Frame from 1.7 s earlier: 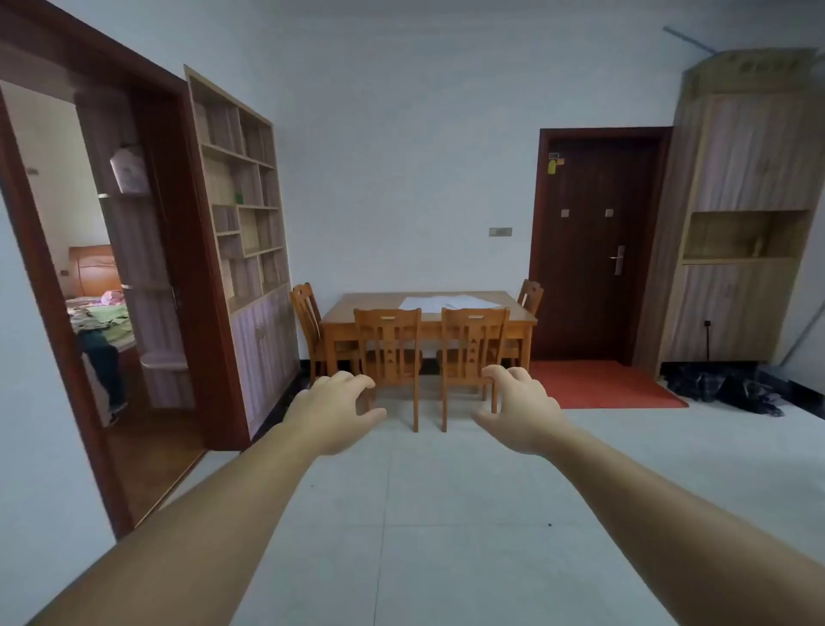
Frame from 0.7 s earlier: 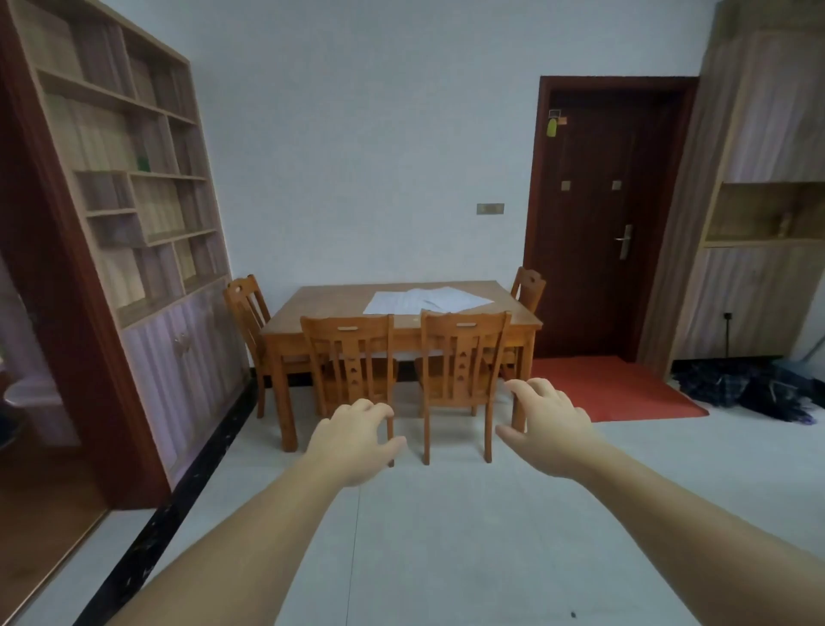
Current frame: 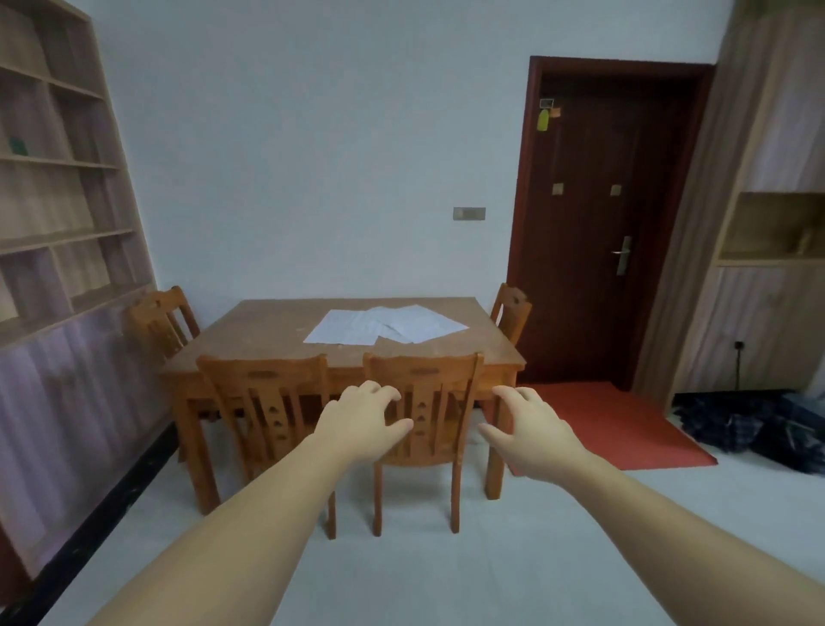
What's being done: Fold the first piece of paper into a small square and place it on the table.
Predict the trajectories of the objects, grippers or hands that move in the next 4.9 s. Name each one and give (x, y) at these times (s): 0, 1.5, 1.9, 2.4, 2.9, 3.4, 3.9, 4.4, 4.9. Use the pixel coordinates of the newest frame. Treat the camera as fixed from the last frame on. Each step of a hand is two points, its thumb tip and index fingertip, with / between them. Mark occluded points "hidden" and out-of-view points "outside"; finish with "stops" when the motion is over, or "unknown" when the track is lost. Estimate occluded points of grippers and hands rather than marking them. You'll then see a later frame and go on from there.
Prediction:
white grid-patterned paper sheet: (419, 323) (419, 323) (419, 323) (419, 324) (422, 325) (448, 337) (446, 346) stops
left hand: (413, 417)/(401, 392) (466, 295)/(456, 293) (438, 322)/(427, 322) (437, 332)/(423, 332) (431, 329)/(428, 332) (462, 338)/(459, 344) (449, 336)/(438, 331) (444, 337)/(431, 333) (437, 334)/(434, 335)
right hand: (478, 419)/(491, 380) (487, 289)/(490, 286) (462, 315)/(463, 314) (448, 329)/(447, 325) (455, 326)/(455, 329) (465, 337)/(457, 331) (459, 334)/(453, 328) (449, 333)/(445, 329) (449, 333)/(448, 332)

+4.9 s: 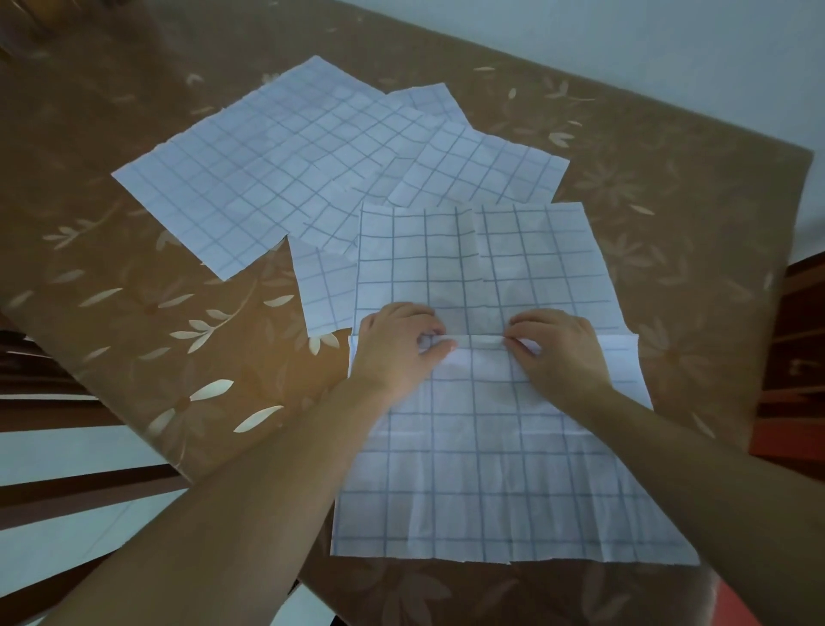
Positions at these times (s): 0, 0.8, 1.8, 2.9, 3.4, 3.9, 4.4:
white grid-patterned paper sheet: (486, 355) (538, 352) (580, 501) (542, 487) (547, 504) (551, 513) (542, 502)
left hand: (452, 339)/(443, 332) (499, 288)/(447, 254) (450, 556)/(467, 559) (488, 527)/(455, 457) (560, 603)/(546, 544) (559, 586)/(546, 586) (591, 572)/(580, 546)
right hand: (511, 344)/(508, 343) (691, 265)/(671, 268) (722, 556)/(724, 551) (612, 560)/(605, 472) (605, 617)/(612, 608) (599, 618)/(616, 611) (621, 585)/(607, 572)

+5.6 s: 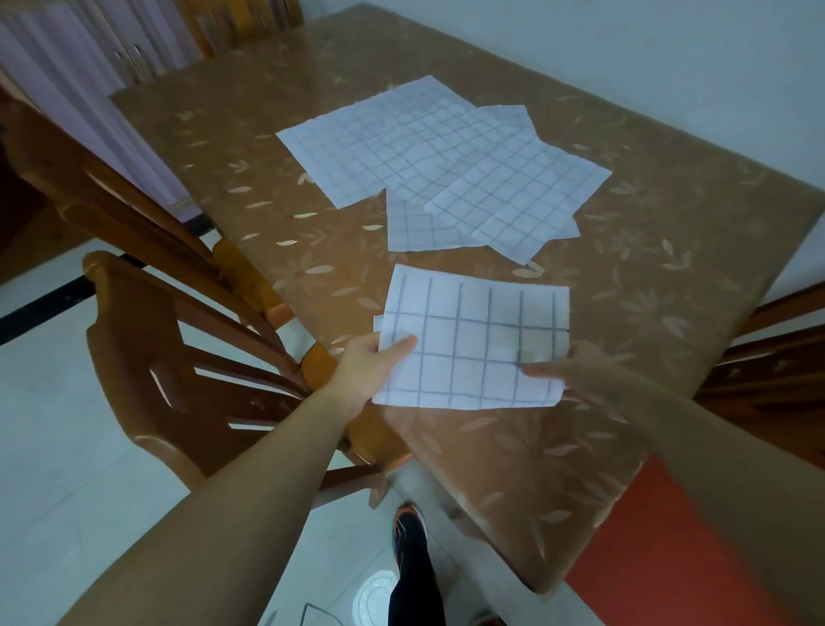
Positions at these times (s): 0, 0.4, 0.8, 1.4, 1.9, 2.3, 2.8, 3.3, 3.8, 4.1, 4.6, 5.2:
white grid-patterned paper sheet: (477, 339) (467, 376) (457, 382) (575, 357) (548, 391) (543, 385) (544, 385) (565, 385) (628, 359) (564, 409) (561, 404) (591, 398)
left hand: (413, 336)/(416, 339) (391, 385)/(383, 383) (383, 394)/(379, 400) (490, 360)/(491, 373) (466, 373)/(460, 388) (461, 370)/(455, 379) (516, 401)/(522, 381) (553, 418)/(537, 416) (606, 304)/(595, 343) (534, 344)/(520, 378) (502, 349)/(495, 348) (622, 314)/(614, 319)
right hand: (520, 374)/(521, 357) (519, 390)/(522, 385) (517, 382)/(517, 379) (631, 372)/(632, 369) (607, 417)/(606, 409) (604, 408)/(611, 407) (609, 408)/(632, 395) (639, 384)/(653, 388) (730, 314)/(673, 325) (614, 400)/(606, 387) (635, 394)/(640, 386) (638, 383)/(634, 362)

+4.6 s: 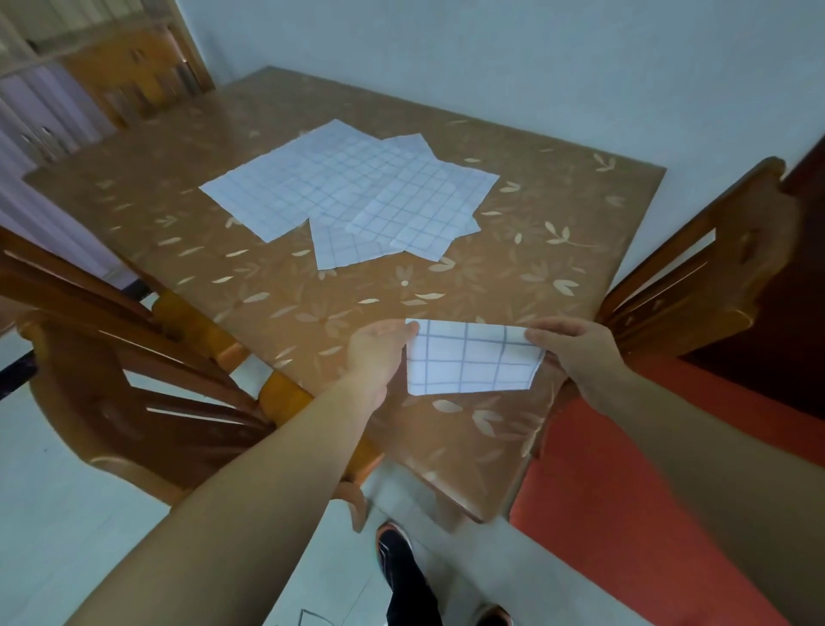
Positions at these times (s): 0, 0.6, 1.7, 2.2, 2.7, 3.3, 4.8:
white grid-patterned paper sheet: (470, 356) (470, 332) (323, 255) (308, 243) (333, 224) (366, 224) (392, 200)
left hand: (415, 322)/(410, 323) (476, 264)/(472, 269) (325, 184)/(319, 176) (301, 156)/(308, 167) (309, 147)/(314, 173) (346, 202)/(348, 210) (348, 195)/(364, 196)
right hand: (524, 335)/(526, 328) (507, 317)/(506, 305) (394, 190)/(384, 192) (375, 178)/(379, 192) (367, 183)/(355, 204) (398, 216)/(383, 229) (429, 181)/(457, 138)

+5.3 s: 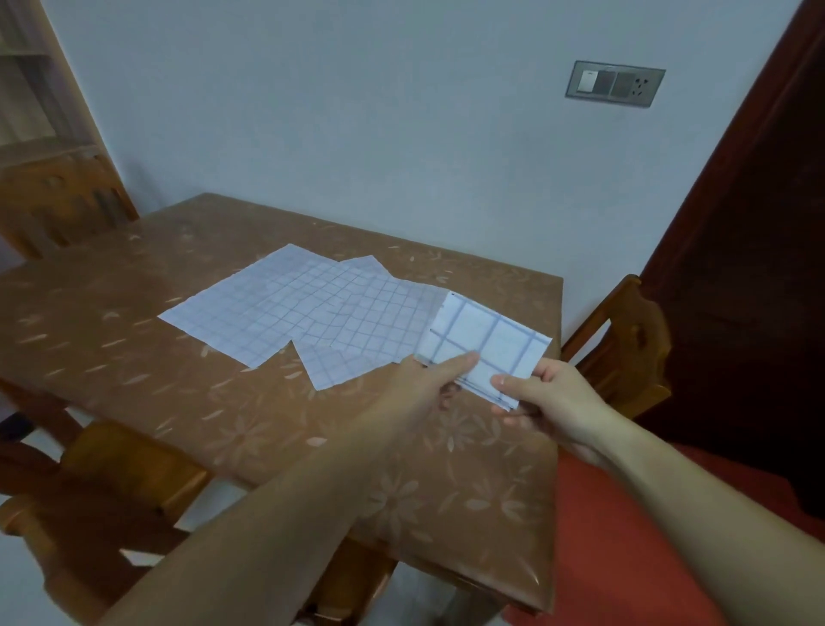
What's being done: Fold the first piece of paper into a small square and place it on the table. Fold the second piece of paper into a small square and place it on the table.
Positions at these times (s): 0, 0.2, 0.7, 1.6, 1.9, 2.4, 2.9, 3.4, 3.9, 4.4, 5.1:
white grid-patterned paper sheet: (483, 348) (500, 379) (524, 407) (485, 365) (472, 366) (509, 338) (509, 347) (518, 346) (523, 338) stops
left hand: (479, 353)/(480, 360) (500, 378)/(502, 362) (543, 417)/(542, 420) (507, 371)/(508, 369) (511, 373)/(511, 373) (548, 347)/(554, 348) (549, 337)/(550, 339) (525, 338)/(523, 343) (450, 345)/(448, 348) (403, 324)/(386, 317) (396, 328)/(362, 321)
right hand: (490, 384)/(484, 375) (538, 360)/(504, 373) (569, 389)/(561, 405) (520, 369)/(516, 371) (526, 357)/(516, 358) (563, 328)/(557, 330) (552, 322)/(547, 324) (539, 321)/(535, 323) (506, 329)/(499, 338) (444, 312)/(438, 304) (407, 314)/(404, 298)

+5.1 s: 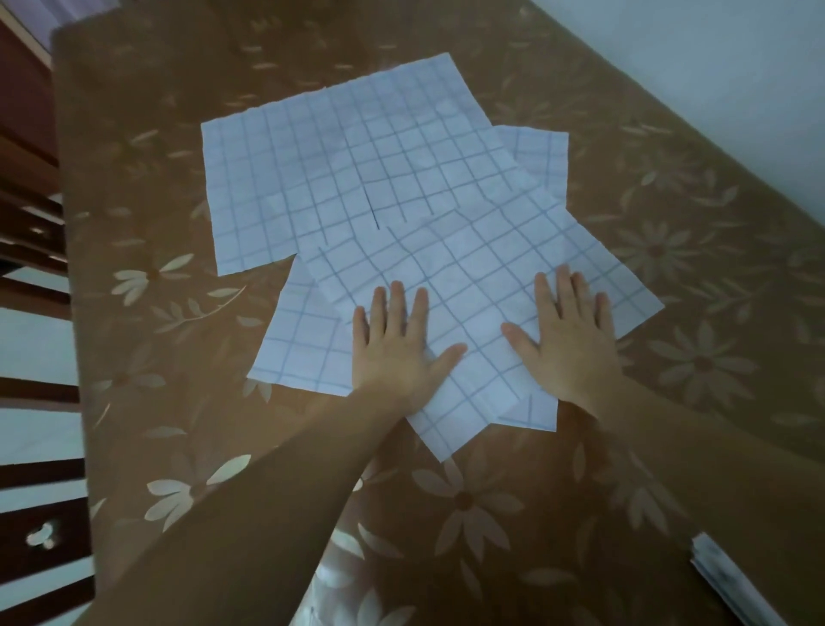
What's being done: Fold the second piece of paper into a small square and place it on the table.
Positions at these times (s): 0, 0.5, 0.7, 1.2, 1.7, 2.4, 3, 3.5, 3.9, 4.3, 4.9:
white grid-patterned paper sheet: (474, 310) (467, 325) (454, 369) (460, 413) (467, 397) (408, 562) outside hidden hidden hidden hidden
left hand: (461, 339)/(418, 284) (436, 363)/(448, 340) (426, 419)/(437, 411) (422, 424)/(410, 352) (437, 400)/(424, 358) (322, 496)/(307, 481) unknown
right hand: (508, 321)/(544, 273) (525, 361)/(521, 353) (515, 435)/(520, 448) (492, 424)/(510, 366) (498, 383)/(494, 372) (563, 548)/(574, 557) unknown

